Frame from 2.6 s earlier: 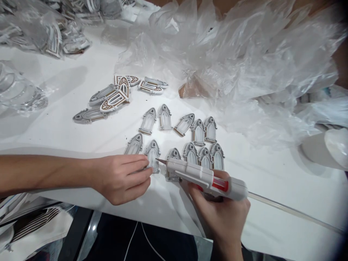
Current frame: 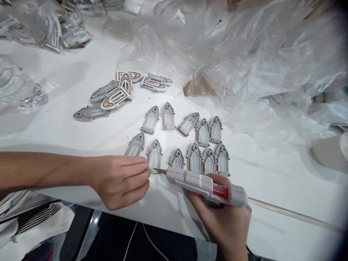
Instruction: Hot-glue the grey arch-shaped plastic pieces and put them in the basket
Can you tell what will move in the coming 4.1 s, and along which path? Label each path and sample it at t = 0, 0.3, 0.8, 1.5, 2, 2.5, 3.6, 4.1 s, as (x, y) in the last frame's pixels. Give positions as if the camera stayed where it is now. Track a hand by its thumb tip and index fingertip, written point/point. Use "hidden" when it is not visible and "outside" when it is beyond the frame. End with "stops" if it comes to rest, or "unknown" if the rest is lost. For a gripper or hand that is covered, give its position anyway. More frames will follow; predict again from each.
white hot glue gun with red trigger: (204, 186) (204, 186) (203, 186) (204, 184) (204, 184) (207, 184) (208, 185) (215, 186)
right hand: (193, 183)/(205, 179) (193, 183)/(204, 179) (193, 182)/(204, 178) (192, 184)/(205, 177) (194, 184)/(205, 178) (196, 183)/(207, 178) (195, 185)/(207, 180) (199, 185)/(212, 180)

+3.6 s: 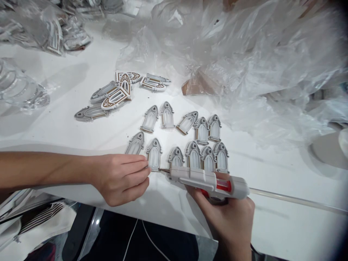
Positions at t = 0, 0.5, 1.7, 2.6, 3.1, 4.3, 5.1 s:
white hot glue gun with red trigger: (208, 182) (214, 183) (218, 181) (212, 185) (207, 185) stops
grey arch-shaped plastic piece: (135, 144) (135, 144) (154, 153) (157, 165) stops
left hand: (143, 186)/(145, 181) (143, 186)/(144, 181) (144, 180)/(148, 162) (141, 197)/(156, 184) (140, 196)/(152, 189) stops
right hand: (195, 182)/(207, 177) (198, 182)/(211, 178) (202, 180)/(216, 178) (198, 180)/(211, 179) (193, 180)/(206, 181) (193, 180)/(207, 179) (192, 181)/(209, 179)

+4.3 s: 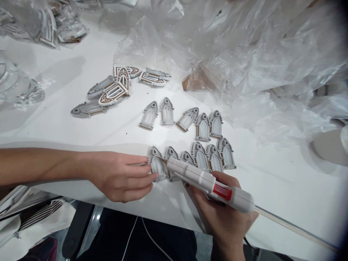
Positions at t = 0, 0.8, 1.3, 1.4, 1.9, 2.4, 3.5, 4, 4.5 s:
white hot glue gun with red trigger: (208, 183) (207, 183) (222, 183) (224, 184) (211, 182) (209, 183) (236, 174) (235, 175) (232, 178)
right hand: (194, 177)/(208, 176) (192, 178)/(209, 176) (202, 177)/(219, 175) (202, 177)/(219, 175) (197, 177)/(211, 175) (194, 178)/(209, 173) (212, 176)/(222, 172) (213, 178)/(219, 177) (210, 179)/(226, 174)

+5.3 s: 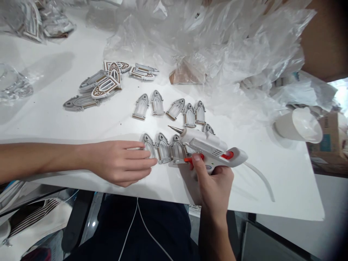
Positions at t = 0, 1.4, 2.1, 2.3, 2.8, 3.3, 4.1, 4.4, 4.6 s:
white hot glue gun with red trigger: (209, 149) (216, 151) (220, 151) (223, 148) (225, 148) (224, 147) (220, 147) (224, 148) (232, 149)
left hand: (138, 175)/(147, 170) (151, 187)/(168, 174) (154, 185)/(168, 173) (157, 182)/(171, 173) (190, 163)/(191, 156) (197, 163)/(194, 160) (194, 160)/(190, 159) stops
right hand: (192, 154)/(192, 155) (197, 153)/(198, 154) (201, 153)/(198, 156) (205, 154)/(201, 154) (212, 155)/(205, 156) (211, 156)/(202, 154) (207, 157)/(198, 155) (210, 157)/(201, 158) (216, 156)/(206, 161)

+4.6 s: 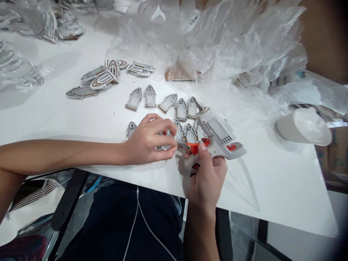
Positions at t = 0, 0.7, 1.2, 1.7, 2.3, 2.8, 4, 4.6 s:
white hot glue gun with red trigger: (215, 137) (219, 134) (221, 133) (196, 134) (177, 133) (171, 143) stops
left hand: (176, 145)/(173, 147) (169, 154)/(170, 146) (163, 150)/(165, 145) (135, 146)/(137, 123) (132, 144)/(139, 115) (130, 140)/(139, 117) (131, 137)/(139, 127) (130, 137)/(138, 120)
right hand: (200, 144)/(192, 150) (201, 144)/(196, 148) (202, 145)/(197, 145) (180, 147)/(187, 148) (177, 149)/(188, 139) (171, 155)/(182, 143) (169, 155)/(179, 145) (170, 154)/(182, 144)

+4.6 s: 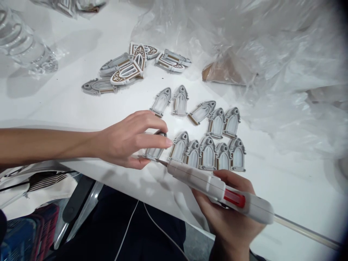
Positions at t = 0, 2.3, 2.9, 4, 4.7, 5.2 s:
white hot glue gun with red trigger: (214, 191) outside outside stops
grey arch-shaped plastic piece: (155, 147) (157, 129) stops
grey arch-shaped plastic piece: (193, 155) (193, 155) (197, 159) (251, 182) (227, 171) (225, 169)
right hand: (195, 180)/(213, 172) (309, 199)/(292, 207) (335, 203)/(315, 197) (300, 243)/(273, 182) (245, 219)/(249, 169) (243, 210)/(236, 162)

